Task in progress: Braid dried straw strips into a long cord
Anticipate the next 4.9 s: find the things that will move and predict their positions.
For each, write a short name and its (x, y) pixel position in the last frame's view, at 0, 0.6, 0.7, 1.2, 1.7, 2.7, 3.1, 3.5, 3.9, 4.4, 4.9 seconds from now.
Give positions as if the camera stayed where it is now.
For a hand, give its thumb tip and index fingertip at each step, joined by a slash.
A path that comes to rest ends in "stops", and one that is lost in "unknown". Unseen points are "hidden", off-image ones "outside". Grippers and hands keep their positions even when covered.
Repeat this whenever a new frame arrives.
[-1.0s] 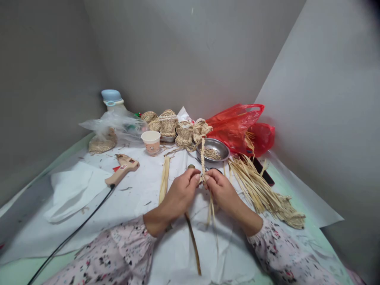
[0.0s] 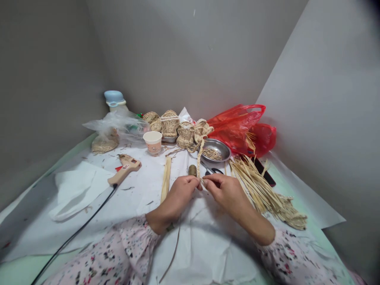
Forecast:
braided straw cord: (198, 169) (197, 168) (197, 169) (204, 169) (205, 169) (208, 169) (209, 169) (205, 168) (202, 168) stops
left hand: (199, 181)/(200, 191) (200, 176)/(199, 186) (199, 176)/(198, 184) (204, 181)/(202, 190) (202, 185)/(201, 193) (206, 193)/(203, 199) (209, 197)/(205, 203) (203, 177)/(204, 186) (206, 182)/(202, 194) (205, 181)/(203, 193) (201, 177)/(201, 187)
right hand: (207, 182)/(200, 183) (200, 198)/(195, 195) (202, 200)/(197, 202) (204, 181)/(201, 190) (206, 183)/(204, 188) (207, 178)/(206, 182) (207, 178)/(208, 182) (206, 180)/(205, 184) (207, 182)/(203, 187) (208, 188)/(206, 194) (212, 192)/(215, 200)

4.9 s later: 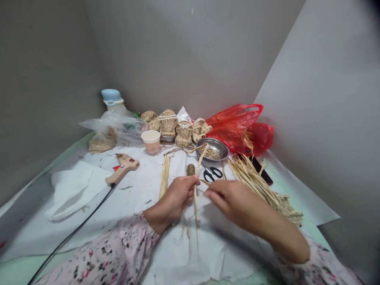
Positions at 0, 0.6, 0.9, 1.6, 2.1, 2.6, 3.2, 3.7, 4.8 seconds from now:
dried straw strip: hidden (234, 198) (244, 189) (237, 159) (199, 214) (195, 226) (196, 226) (196, 227) (218, 230)
right hand: (210, 191)/(212, 199) (225, 173)/(226, 177) (232, 167)/(230, 168) (219, 180)/(215, 179) (213, 207)/(203, 209) (209, 202)/(194, 201) (205, 180)/(202, 181) stops

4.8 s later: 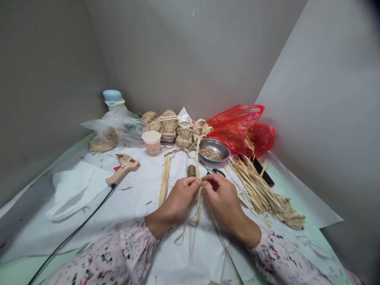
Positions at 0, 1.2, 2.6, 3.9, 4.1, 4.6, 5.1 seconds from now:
braided straw cord: (197, 167) (201, 168) (203, 170) (207, 169) (207, 169) stops
dried straw strip: (219, 232) (209, 234) (189, 234) hidden hidden hidden hidden
left hand: (204, 182)/(202, 190) (205, 186)/(199, 196) (204, 188)/(202, 198) (202, 197)/(200, 201) (202, 201)/(201, 203) (202, 176)/(204, 183) (206, 183)/(202, 196)
right hand: (207, 184)/(202, 182) (206, 187)/(206, 180) (206, 186)/(204, 190) (204, 180)/(204, 183) (203, 181)/(204, 183) (205, 179)/(208, 184) (208, 184)/(204, 188)

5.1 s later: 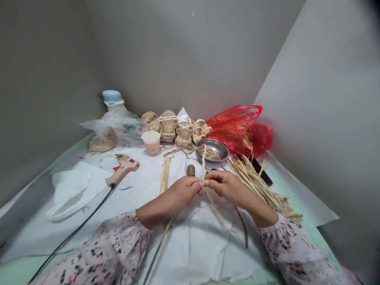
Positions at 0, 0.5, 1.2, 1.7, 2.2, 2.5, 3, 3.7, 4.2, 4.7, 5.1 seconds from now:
left hand: (205, 182)/(201, 195) (200, 178)/(196, 190) (202, 177)/(201, 188) (204, 185)/(204, 192) (198, 183)/(195, 191) (202, 189)/(200, 197) (205, 195)/(201, 202) (204, 180)/(205, 192) (204, 186)/(202, 196) (203, 183)/(193, 194) (204, 180)/(198, 192)
right hand: (207, 183)/(204, 187) (204, 189)/(198, 190) (209, 179)/(204, 182) (203, 184)/(202, 191) (205, 182)/(205, 188) (205, 181)/(203, 186) (203, 178)/(203, 183) (204, 181)/(205, 185) (209, 184)/(206, 190) (205, 198)/(201, 199) (205, 202)/(200, 202)

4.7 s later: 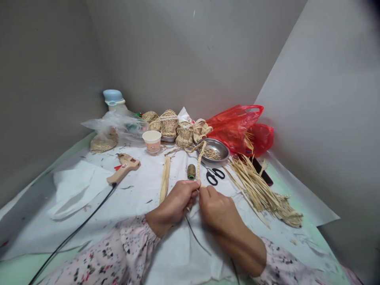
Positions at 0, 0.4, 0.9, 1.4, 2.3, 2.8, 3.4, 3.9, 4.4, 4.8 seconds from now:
braided straw cord: (198, 169) (200, 168) (207, 168) (200, 168) (195, 165) (194, 164) stops
dried straw strip: (247, 199) (247, 199) hidden hidden (247, 191) (225, 207) (214, 214) (230, 154) (209, 188) (213, 211)
left hand: (204, 182)/(194, 193) (204, 180)/(198, 191) (212, 190)/(209, 201) (208, 185)/(208, 195) (203, 183)/(205, 191) (203, 182)/(201, 191) (203, 179)/(202, 189) (202, 180)/(198, 189) (202, 180)/(201, 190) (203, 183)/(193, 191)
right hand: (206, 198)/(202, 198) (205, 202)/(200, 201) (204, 173)/(208, 184) (227, 169)/(228, 171) (230, 167)/(229, 171) (213, 176)/(208, 172) (212, 176)/(208, 177) (264, 150)/(256, 145) (238, 199)/(228, 201) (217, 205)/(209, 204)

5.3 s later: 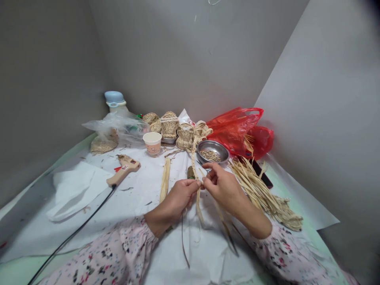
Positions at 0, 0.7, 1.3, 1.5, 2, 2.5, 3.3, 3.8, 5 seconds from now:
braided straw cord: (194, 166) (189, 166) (188, 167) (188, 167) (191, 167) (194, 168) (196, 167) (199, 166) (204, 162)
dried straw strip: (221, 215) (212, 220) (210, 231) (208, 235) hidden hidden hidden hidden hidden
left hand: (203, 182)/(197, 192) (199, 178)/(193, 190) (200, 179)/(192, 190) (200, 181)/(194, 190) (200, 184)/(196, 191) (203, 186)/(205, 193) (196, 184)/(195, 191) (198, 184)/(199, 193) (194, 173)/(194, 177)
right hand: (207, 180)/(203, 168) (205, 187)/(200, 177) (202, 190)/(198, 180) (201, 191)/(198, 181) (210, 177)/(204, 175) (203, 183)/(200, 191) (202, 183)/(200, 186) (202, 179)/(200, 182) (205, 174)/(206, 180)

